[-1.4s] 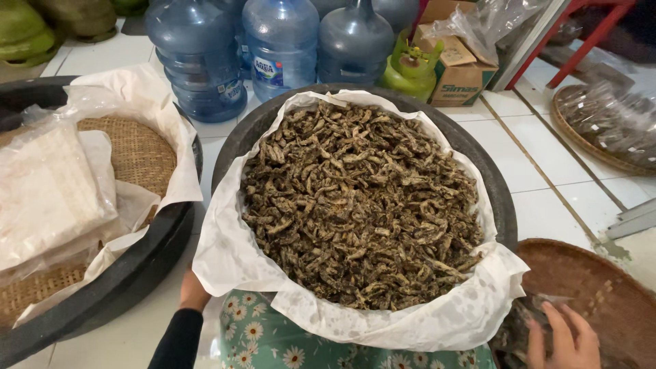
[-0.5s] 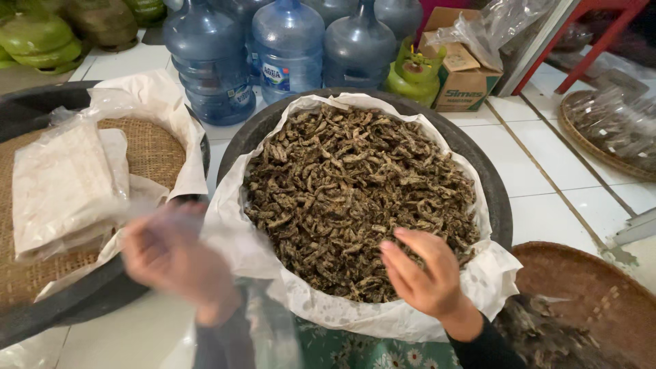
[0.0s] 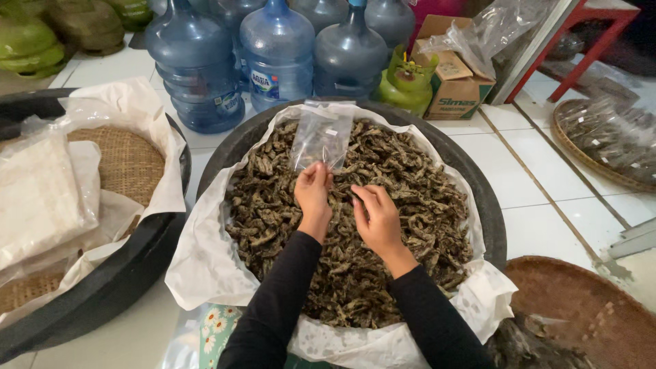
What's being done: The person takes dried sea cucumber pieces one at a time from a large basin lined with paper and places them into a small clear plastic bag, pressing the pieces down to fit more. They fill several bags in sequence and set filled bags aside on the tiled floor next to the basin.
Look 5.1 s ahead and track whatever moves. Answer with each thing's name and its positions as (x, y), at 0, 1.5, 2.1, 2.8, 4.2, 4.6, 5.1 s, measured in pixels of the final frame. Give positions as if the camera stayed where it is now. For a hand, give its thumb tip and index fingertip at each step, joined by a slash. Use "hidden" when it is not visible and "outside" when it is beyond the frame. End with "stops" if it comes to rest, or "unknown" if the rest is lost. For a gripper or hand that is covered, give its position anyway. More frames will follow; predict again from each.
small clear plastic bag: (322, 138) (349, 173) (307, 177) (330, 188) (345, 181) stops
handful of dried sea cucumber: hidden hidden hidden hidden (381, 155) (368, 166) hidden
left hand: (317, 163)/(319, 163) (357, 182)/(342, 161) (281, 151)/(269, 145) (295, 165)/(303, 168) (311, 169)/(325, 177) (308, 174)/(323, 178) (312, 170)/(333, 175)
right hand: (354, 198)/(352, 185) (337, 184)/(336, 158) (336, 205)/(330, 194) (384, 212)/(411, 179) (380, 166)/(382, 144) (376, 161)/(368, 143) (371, 160)/(374, 154)

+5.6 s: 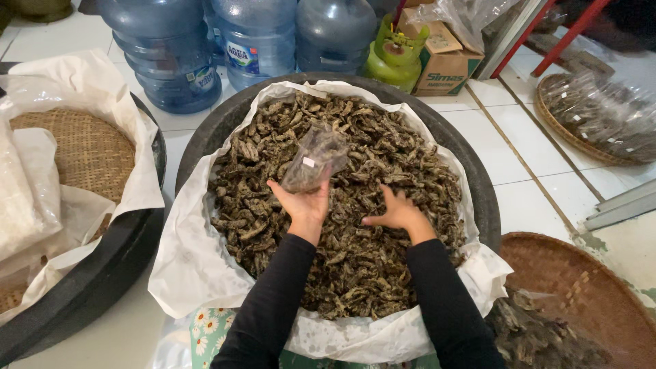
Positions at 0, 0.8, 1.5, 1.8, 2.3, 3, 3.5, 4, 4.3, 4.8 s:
small clear plastic bag: (315, 161) (335, 162) (345, 169) (344, 164) (345, 168) (325, 163) (332, 169) (331, 163) (330, 162) (303, 159)
handful of dried sea cucumber: hidden (419, 141) (398, 156) (395, 143) (378, 159) hidden hidden hidden hidden hidden
left hand: (265, 181)/(299, 164) (281, 171)/(311, 165) (296, 174)/(326, 170) (290, 173)/(320, 167) (293, 173)/(326, 164) (286, 159)/(305, 147) (298, 158)/(318, 154) (298, 162)/(314, 156) (307, 152)/(320, 150) (289, 152)/(293, 151)
right hand: (364, 219)/(382, 183) (409, 160)/(417, 144) (390, 169)/(397, 148) (396, 160)/(409, 138) (386, 157)/(395, 149) (360, 177)/(354, 170) (364, 188)/(338, 161) (352, 187)/(343, 176) (347, 186)/(344, 172) (352, 204)/(343, 186)

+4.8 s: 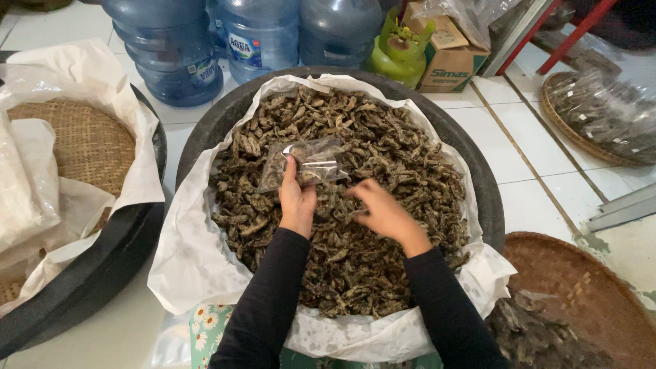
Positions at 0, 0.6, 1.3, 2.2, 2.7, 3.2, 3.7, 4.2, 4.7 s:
small clear plastic bag: (304, 165) (312, 164) (350, 168) outside hidden hidden hidden hidden hidden
left hand: (290, 157)/(295, 156) (282, 158)/(302, 148) (345, 167)/(364, 166) (407, 193)/(404, 176) (180, 276)/(156, 283) (202, 282)/(190, 278) (230, 213)/(224, 205) (188, 271)/(186, 272) (124, 291)/(133, 277)
right hand: (355, 216)/(346, 196) (367, 184)/(371, 182) (371, 197)/(368, 161) (640, 356)/outside (626, 340)/(646, 333) (370, 237)/(365, 213) (328, 200)/(326, 186) (342, 196)/(341, 182) (349, 198)/(347, 185)

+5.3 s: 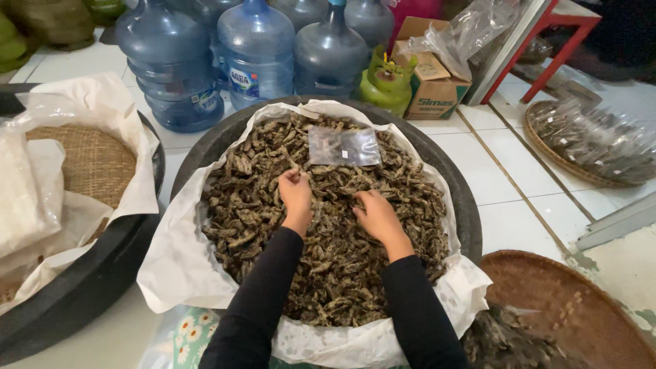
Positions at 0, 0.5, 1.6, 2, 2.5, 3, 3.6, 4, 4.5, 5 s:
small clear plastic bag: (343, 147) (347, 139) (314, 166) (349, 165) (321, 196) (299, 176) (308, 184) (309, 179) (299, 174) (298, 177)
handful of dried sea cucumber: hidden hidden hidden hidden hidden hidden (375, 228) (387, 137) (330, 146) (310, 160)
left hand: (302, 165)/(297, 164) (312, 127)/(301, 127) (329, 175)/(323, 161) (344, 201)/(358, 172) (307, 168)/(311, 162) (247, 163)/(268, 169) (255, 174)/(281, 187) (257, 178)/(291, 186) (251, 181)/(284, 182) (252, 180)/(286, 182)
right hand: (354, 207)/(356, 194) (353, 200)/(355, 188) (338, 193)/(342, 168) (357, 181)/(360, 158) (321, 200)/(324, 167) (367, 247)/(373, 206) (369, 229)/(371, 213) (380, 146)/(396, 132) (328, 158)/(337, 143) (303, 173)/(309, 144)

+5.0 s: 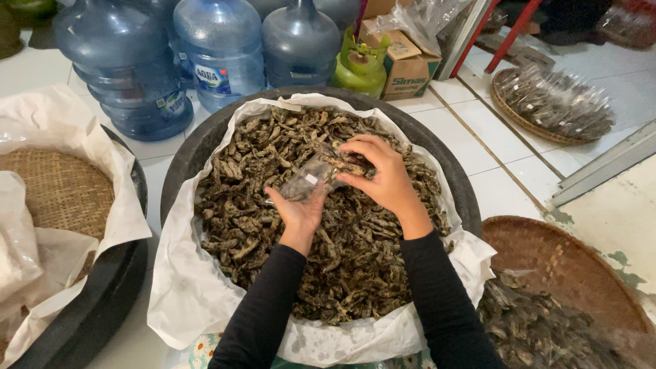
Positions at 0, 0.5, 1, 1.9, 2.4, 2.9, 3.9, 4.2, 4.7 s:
small clear plastic bag: (311, 177) (309, 171) (319, 170) (272, 172) (309, 175) (288, 169) (291, 178) (317, 177) (280, 169)
handful of dried sea cucumber: (346, 162) (354, 148) hidden hidden hidden hidden hidden hidden hidden
left hand: (263, 188)/(297, 183) (262, 189)/(301, 182) (268, 188)/(308, 179) (239, 182)/(247, 165) (280, 169)/(291, 161) (259, 174)/(275, 161) (251, 184)/(264, 171) (285, 177)/(300, 162) (241, 184)/(255, 169)
right hand: (339, 177)/(344, 144) (363, 144)/(363, 119) (359, 141)/(353, 128) (331, 183)/(337, 171) (335, 193)/(339, 182) (343, 188)/(338, 179) (357, 185)/(365, 188) (345, 187)/(342, 177) (316, 233)/(307, 222)

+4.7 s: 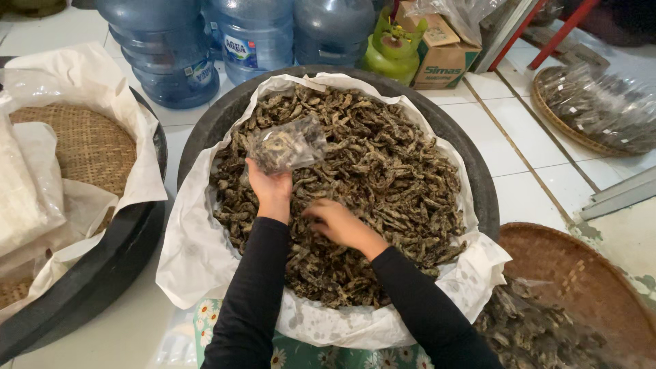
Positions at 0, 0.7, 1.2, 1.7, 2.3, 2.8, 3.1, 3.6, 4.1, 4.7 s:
small clear plastic bag: (288, 146) (298, 150) (333, 166) (294, 148) (300, 150) (317, 158) (335, 170) (349, 168) (336, 162) (364, 182)
left hand: (246, 157)/(262, 143) (256, 155)/(273, 136) (303, 161)/(325, 152) (257, 158)/(276, 139) (261, 158)/(281, 142) (279, 164)/(300, 148) (302, 171)/(322, 164) (311, 169)/(337, 162) (296, 169)/(320, 154) (345, 180)/(372, 181)
right hand: (316, 217)/(309, 203) (366, 163)/(372, 160) (355, 180)/(339, 164) (323, 259)/(310, 203) (316, 258)/(297, 238) (370, 168)/(375, 143) (365, 176)/(358, 155) (394, 161)/(402, 161) (379, 162)/(381, 152) (374, 228)/(379, 194)

